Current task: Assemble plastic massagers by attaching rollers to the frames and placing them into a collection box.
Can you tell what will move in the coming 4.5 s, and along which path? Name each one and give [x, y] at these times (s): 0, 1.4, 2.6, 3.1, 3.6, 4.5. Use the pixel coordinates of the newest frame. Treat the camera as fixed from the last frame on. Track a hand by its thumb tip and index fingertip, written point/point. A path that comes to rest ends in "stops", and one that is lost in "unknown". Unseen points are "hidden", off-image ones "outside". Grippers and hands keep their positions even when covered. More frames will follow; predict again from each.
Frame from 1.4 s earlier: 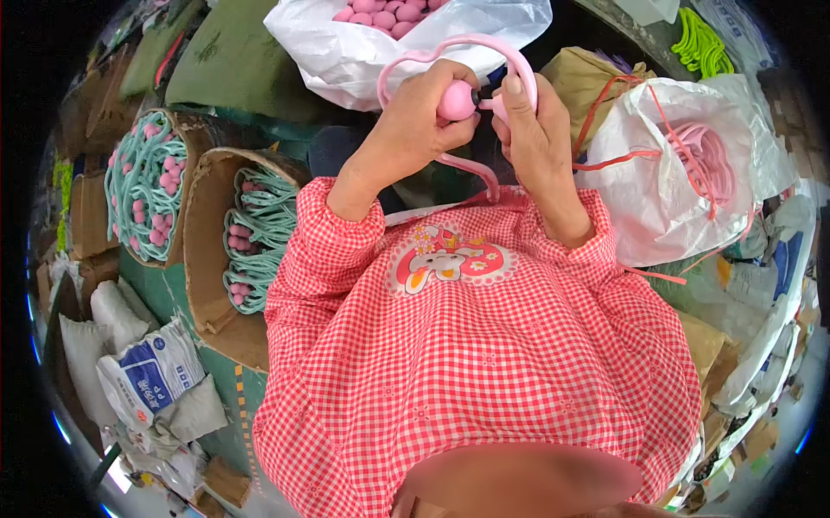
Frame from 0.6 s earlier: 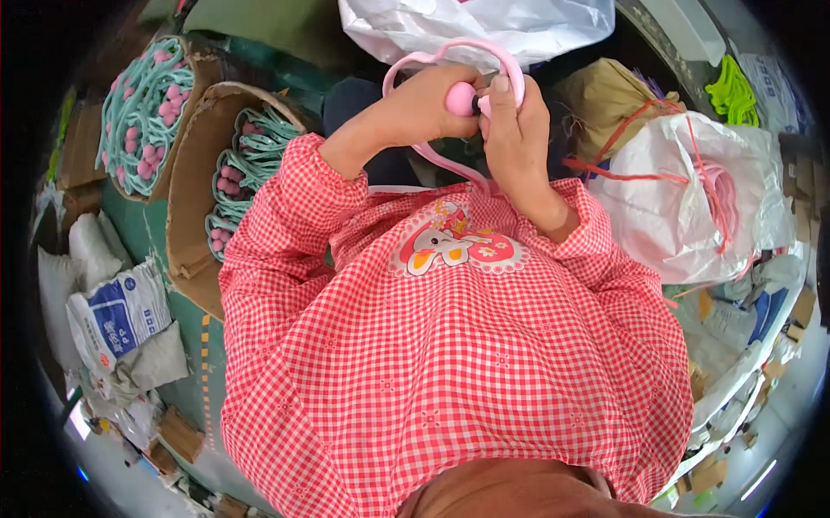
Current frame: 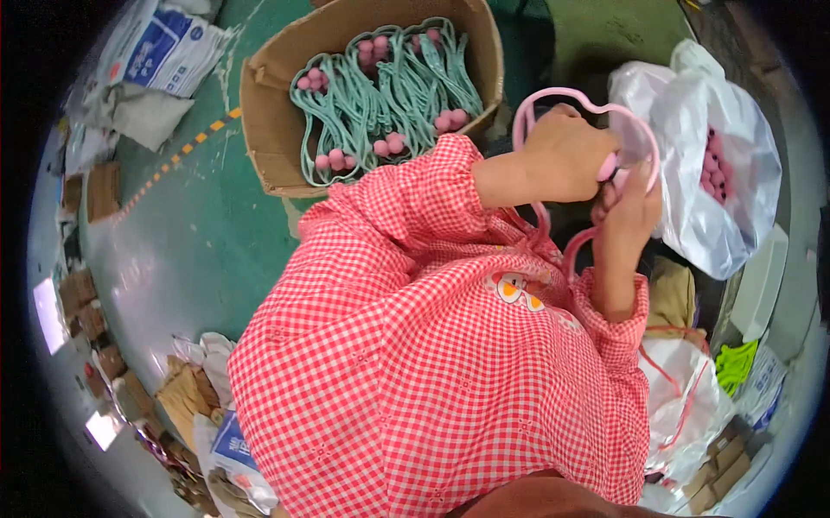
pink plastic massager frame: [584, 162] hidden hidden [544, 71] stops
pink plastic massager frame: hidden hidden hidden [766, 369] [759, 180] [696, 107]
left hand: [596, 174]/[603, 157] [577, 43]/[588, 37] [695, 185]/[697, 184] [780, 226]/[784, 212] [772, 117]/[752, 91] [675, 44]/[675, 62]
right hand: [650, 165]/[631, 169] [772, 343]/[767, 335] [650, 435]/[648, 445] unknown

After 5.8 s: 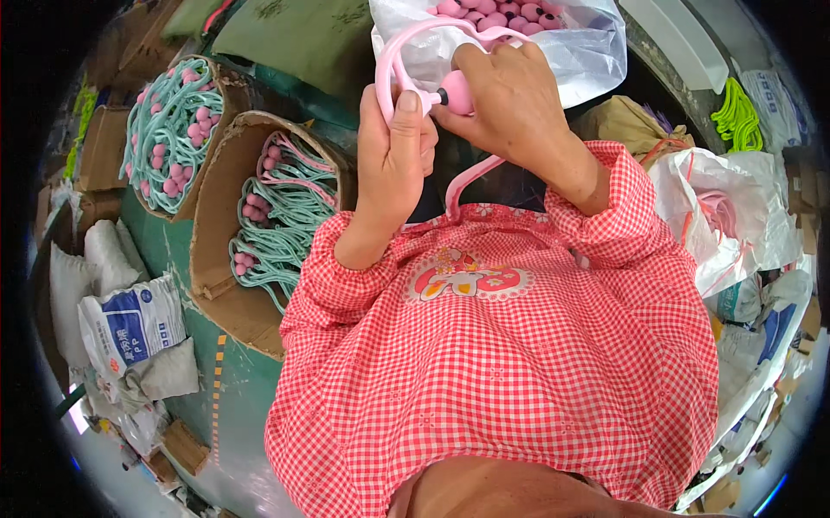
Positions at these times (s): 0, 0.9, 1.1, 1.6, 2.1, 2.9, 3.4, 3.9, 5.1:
pink plastic massager frame: [441, 91] [411, 113] [422, 117] [443, 101] [579, 82] [593, 96] [577, 89] [518, 108] [527, 95]
pink ball roller: [456, 92] [392, 106] [410, 111] [426, 104] [574, 53] [584, 50] [544, 41] [479, 103] hidden
pink ball roller: hidden hidden hidden hidden hidden [537, 18] [527, 71] [427, 28] [513, 95]
left hand: [403, 94]/[414, 98] [342, 110]/[362, 130] [356, 111]/[376, 132] [372, 102]/[392, 120] outside [546, 40]/[537, 2] [534, 98]/[529, 50] [457, 51]/[430, 14] [531, 118]/[528, 77]
right hand: [443, 104]/[468, 71] [460, 123]/[451, 78] [449, 114]/[448, 92] [449, 174]/[451, 175] [651, 88]/[620, 80] [633, 74]/[632, 69] [562, 77]/[586, 56] [536, 115]/[534, 98] [570, 86]/[546, 110]

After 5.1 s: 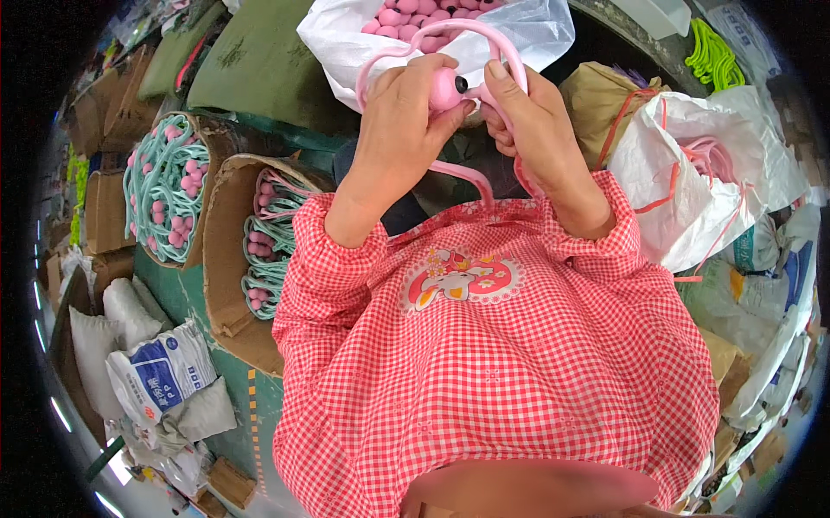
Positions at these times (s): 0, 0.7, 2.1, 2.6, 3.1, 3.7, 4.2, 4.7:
pink plastic massager frame: [460, 84] [437, 117] [309, 140] [267, 226] [293, 207] [275, 201] stops
pink ball roller: hidden hidden [294, 102] [247, 209] hidden hidden hidden hidden
pink ball roller: [445, 88] [430, 123] [323, 88] [244, 225] hidden hidden hidden hidden
pink plastic massager frame: hidden hidden hidden hidden hidden hidden [743, 133] [385, 0]
left hand: [470, 106]/[455, 67] [452, 146]/[443, 113] [347, 203]/[314, 192] [273, 235]/[274, 235] [297, 212]/[294, 209] [254, 197]/[253, 190] [286, 131]/[287, 122] outside
right hand: [495, 62]/[483, 94] [467, 82]/[458, 114] [354, 51]/[344, 96] [410, 153]/[408, 150] [743, 162]/[736, 162] [736, 181]/[737, 183] [787, 146]/[790, 141] unknown

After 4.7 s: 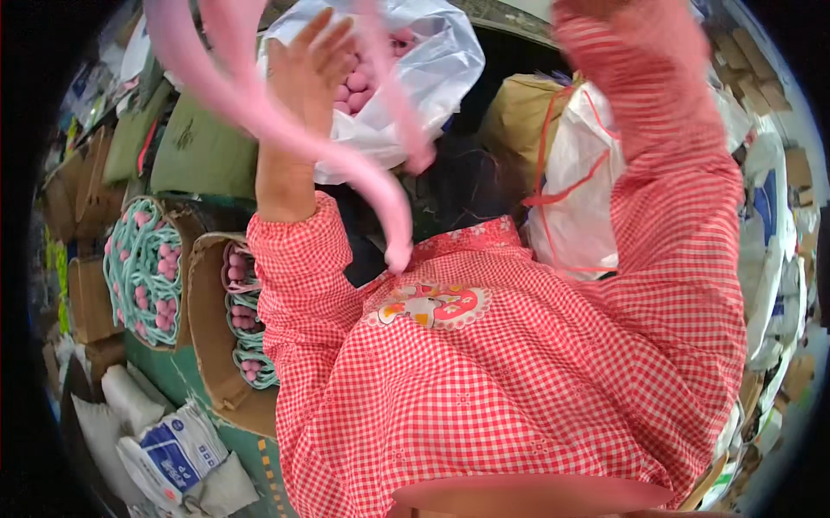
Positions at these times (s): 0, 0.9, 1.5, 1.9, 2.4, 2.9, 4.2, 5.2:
pink plastic massager frame: [305, 78] [268, 175] [284, 147] [291, 149] [337, 150] [343, 153] [393, 196] [490, 87]
pink ball roller: hidden hidden [347, 84] [337, 121] [387, 60] [357, 151] [393, 213] [475, 61]
left hand: [272, 38]/[335, 13] [211, 203]/[229, 186] [296, 152]/[267, 149] [322, 146]/[279, 144] [338, 167]/[308, 153] [299, 170]/[316, 165] [357, 206]/[363, 211] [410, 50]/[413, 40]

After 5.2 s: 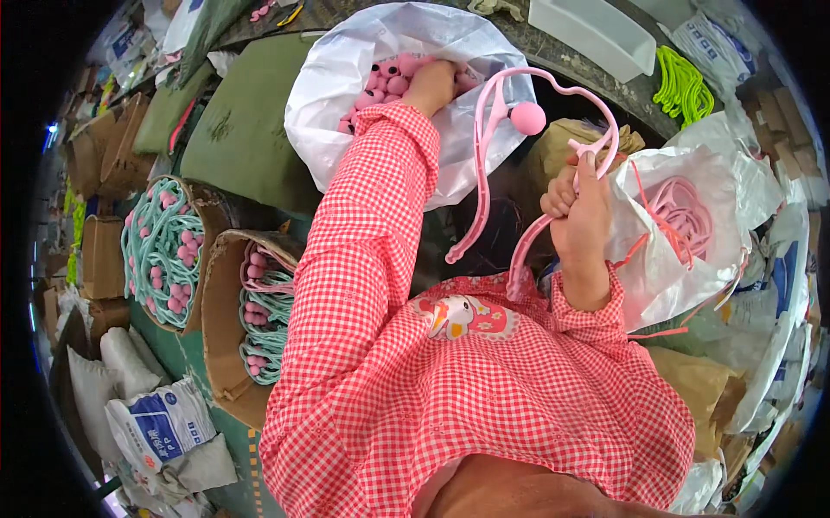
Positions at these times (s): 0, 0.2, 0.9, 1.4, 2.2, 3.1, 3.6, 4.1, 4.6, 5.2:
pink plastic massager frame: [538, 149] [558, 163] [480, 190] [442, 216] [426, 233] [405, 249] [343, 265] [257, 284] [282, 350] [303, 326]
pink ball roller: [528, 118] [549, 125] [451, 146] [408, 195] hidden hidden hidden [259, 216] [300, 287] [324, 320]
pink ball roller: hidden [448, 69] [429, 203] [329, 193] [431, 247] [420, 262] [350, 233] [278, 204] [307, 294] [323, 334]
left hand: [460, 83]/[463, 71] [454, 72]/[456, 65] [425, 219]/[423, 173] [347, 204]/[326, 165] [438, 257]/[434, 230] [424, 265]/[421, 237] [374, 227]/[366, 220] [319, 286]/[277, 288] [279, 372]/[260, 359] [321, 346]/[322, 346]
right hand: [590, 156]/[569, 159] [590, 162]/[580, 172] [460, 198]/[475, 194] [437, 231]/[451, 237] [453, 231]/[448, 241] [435, 240]/[437, 270] [381, 208]/[394, 245] [292, 181]/[306, 221] [304, 343]/[282, 333] [533, 97]/[524, 96]

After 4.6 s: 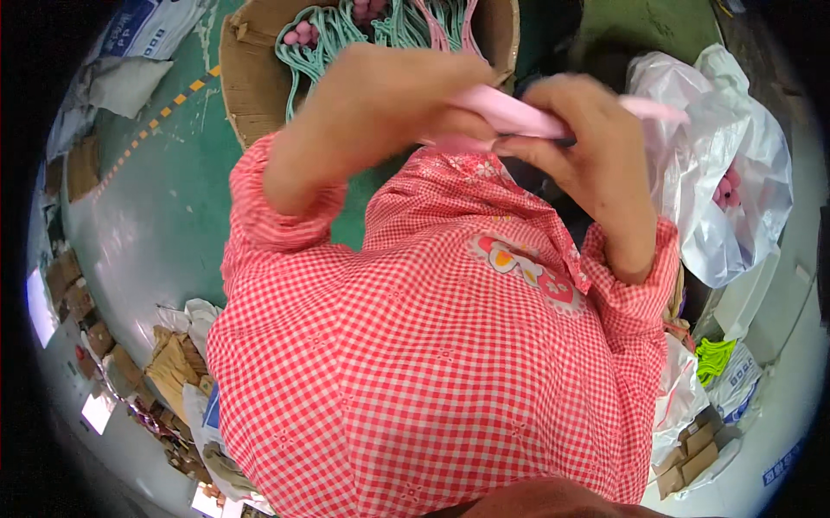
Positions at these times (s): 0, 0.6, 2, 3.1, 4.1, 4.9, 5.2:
pink plastic massager frame: [525, 117] [395, 63] [675, 238] stops
pink ball roller: [497, 63] [409, 86] hidden hidden hidden hidden hidden
pink ball roller: [496, 76] [392, 92] hidden hidden hidden hidden hidden
pink plastic massager frame: hidden hidden hidden [776, 356] [712, 262] [701, 272] [699, 273]
pink ball roller: hidden hidden hidden [754, 213] [729, 246] [703, 253] [699, 252]
left hand: [462, 111]/[473, 71] [378, 98]/[376, 98] [597, 71]/[598, 70] [755, 217]/[758, 209] [726, 268]/[739, 229] [689, 263]/[718, 253] [687, 263]/[715, 255]
right hand: [532, 142]/[539, 103] [761, 339]/[760, 330] [682, 421]/[680, 421] unknown

